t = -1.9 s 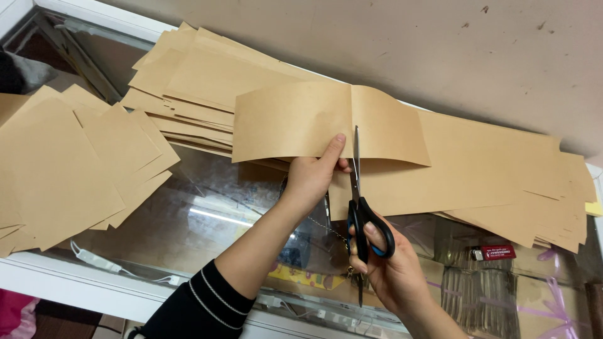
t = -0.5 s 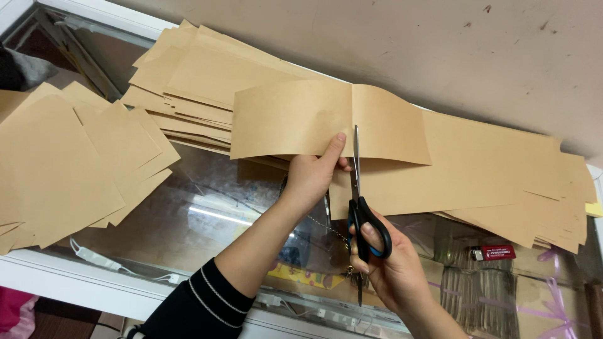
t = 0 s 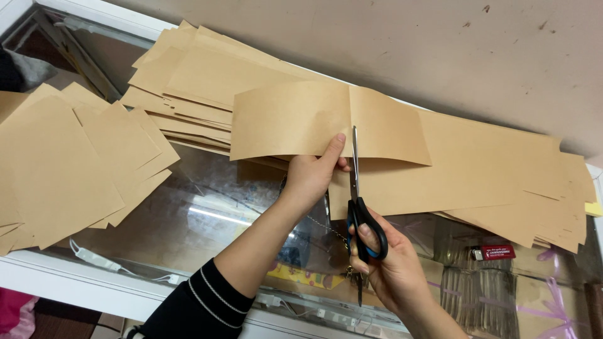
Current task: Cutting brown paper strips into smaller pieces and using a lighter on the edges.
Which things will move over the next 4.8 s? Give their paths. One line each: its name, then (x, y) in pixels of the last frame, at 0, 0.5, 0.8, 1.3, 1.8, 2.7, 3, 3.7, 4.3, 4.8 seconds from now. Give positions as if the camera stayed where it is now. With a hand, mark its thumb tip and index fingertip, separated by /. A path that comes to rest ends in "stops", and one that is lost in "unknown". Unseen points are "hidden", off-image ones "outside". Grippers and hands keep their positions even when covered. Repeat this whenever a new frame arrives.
black and blue scissors: (358, 202) (356, 203) (361, 201) (372, 193) (373, 192) (375, 192) (376, 193) (383, 194) (389, 192) (507, 193)
brown paper piece: (292, 120) (291, 120) (295, 120) (314, 129) (315, 129) (315, 130) (313, 134) (311, 141) (286, 120) (61, 171)
brown paper piece: (389, 127) (389, 128) (396, 138) (416, 155) (416, 155) (422, 160) (428, 161) (435, 171) (434, 192) (384, 237)
left hand: (342, 136)/(346, 167) (341, 137)/(346, 167) (346, 144)/(347, 175) (363, 159)/(361, 189) (363, 160)/(362, 190) (364, 162)/(364, 162) (370, 162)/(367, 165) (371, 169)/(366, 167) (346, 148)/(333, 150) (358, 196)/(362, 184)
right hand: (362, 230)/(354, 209) (361, 231)/(355, 210) (367, 225)/(359, 212) (382, 218)/(365, 207) (380, 218)/(365, 211) (380, 217)/(370, 211) (380, 218)/(368, 203) (386, 220)/(373, 203) (390, 222)/(384, 195) (493, 195)/(493, 195)

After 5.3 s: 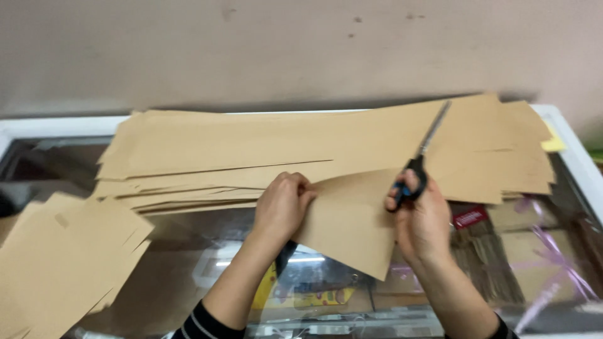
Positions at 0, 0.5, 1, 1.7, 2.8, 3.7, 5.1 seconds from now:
black and blue scissors: (417, 164) (411, 161) (400, 160) (379, 166) (392, 172) stops
brown paper piece: (349, 221) (108, 208) (78, 254) stops
brown paper strip: (386, 155) (386, 155) (386, 155) (307, 193) (281, 254) (298, 253) (316, 245)
left hand: (312, 195)/(306, 189) (37, 243)/(28, 249) (178, 212)/(182, 203) (232, 214)/(225, 203) (192, 245)/(187, 240) (348, 264)/(337, 253) (319, 307)/(344, 249)
right hand: (407, 170)/(408, 171) (400, 175)/(401, 178) (381, 184)/(398, 164) (368, 188)/(389, 167) (396, 267)/(404, 239) (368, 277)/(372, 251) (367, 277)/(372, 249)

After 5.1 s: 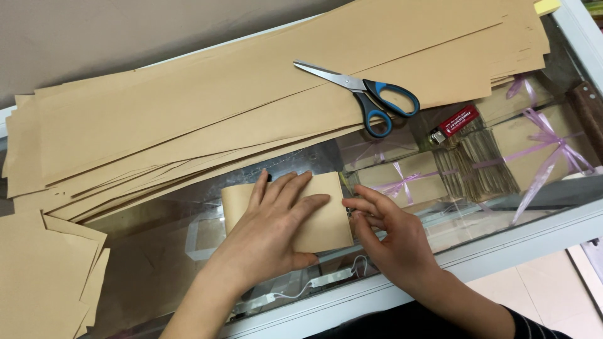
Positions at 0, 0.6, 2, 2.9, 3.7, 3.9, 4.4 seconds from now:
red lighter: (454, 124) (454, 124) (454, 124) (444, 131) (311, 252) (296, 219) (280, 179)
brown paper strip: (287, 212) (287, 213) (286, 218) (353, 200) (348, 201) (362, 190) (362, 195)
left hand: (313, 263)/(326, 198) (313, 263)/(326, 200) (270, 232)/(269, 191) (321, 241)/(290, 198) (326, 261)/(279, 195) (327, 263)/(278, 195) (329, 262)/(257, 194)
right hand: (357, 220)/(356, 188) (357, 220)/(356, 187) (344, 233)/(341, 206) (454, 139)/(441, 119) (320, 251)/(301, 247) (296, 224)/(287, 215) (278, 190)/(277, 181)

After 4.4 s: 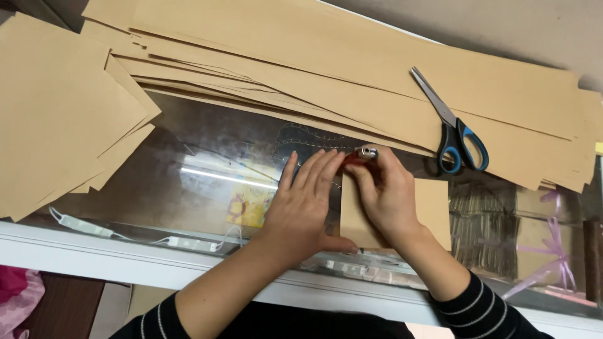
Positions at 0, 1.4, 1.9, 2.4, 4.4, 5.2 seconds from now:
red lighter: (360, 155) (454, 216) (494, 195) (495, 195) (505, 198) (538, 206)
brown paper strip: (415, 209) (393, 213) (406, 201) (406, 201) (406, 201) (404, 214)
left hand: (354, 251)/(339, 156) (351, 267)/(345, 173) unknown
right hand: (353, 164)/(357, 156) (446, 222)/(460, 219) (479, 196)/(495, 200) (489, 191)/(501, 194) (488, 200)/(505, 199) (521, 210)/(553, 212)

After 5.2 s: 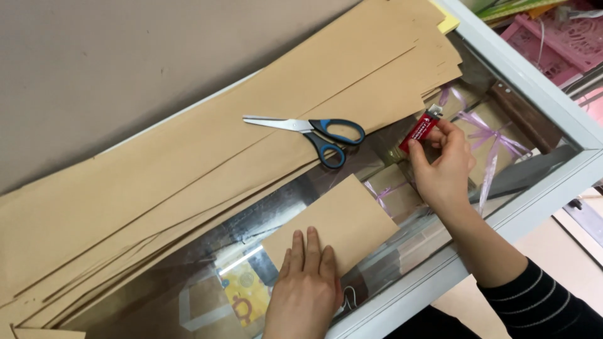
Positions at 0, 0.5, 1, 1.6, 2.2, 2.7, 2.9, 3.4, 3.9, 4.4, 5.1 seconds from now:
black and blue scissors: (311, 130) (311, 130) (308, 132) (301, 112) (245, 233) (270, 232) (272, 233) (248, 245) (250, 227) (247, 217) (250, 212)
red lighter: (421, 130) (406, 141) stops
brown paper strip: (332, 229) (326, 237) (308, 239) (139, 174) (167, 170) (156, 171) (155, 173) (152, 176) (172, 165) (185, 166) (182, 168)
left hand: (333, 270)/(326, 249) (294, 276)/(288, 260) (257, 259)/(238, 231) (158, 197)/(167, 216) (152, 194)/(166, 177) (143, 198)/(178, 184) (136, 203)/(161, 190) (147, 195)/(171, 203) (162, 189)/(173, 184) (181, 187)/(194, 186) (185, 190)/(204, 193)
right hand: (413, 143)/(437, 123) (390, 159)/(395, 140) (326, 160)/(324, 138) (300, 160)/(307, 111) (261, 263)/(248, 235) (276, 238)/(265, 245) (281, 251)/(268, 244) (260, 276)/(246, 253) (256, 257)/(245, 235) (255, 246)/(240, 230) (258, 245)/(244, 224)

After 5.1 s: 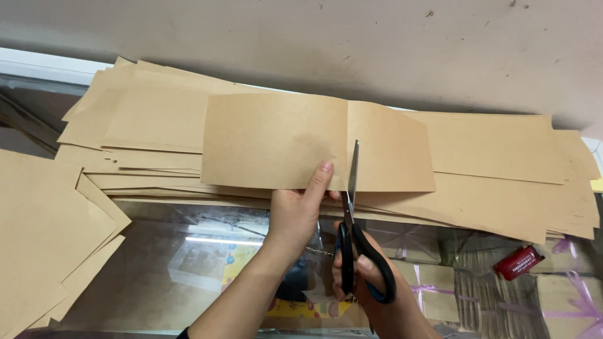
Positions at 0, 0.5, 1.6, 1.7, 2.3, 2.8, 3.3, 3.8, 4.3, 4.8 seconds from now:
left hand: (328, 165)/(337, 178) (329, 164)/(336, 185) (329, 163)/(339, 189) (329, 163)/(338, 185) (326, 163)/(333, 178) (326, 161)/(333, 189) (324, 162)/(330, 181) (325, 162)/(330, 180) (330, 166)/(336, 176) (331, 166)/(335, 199)

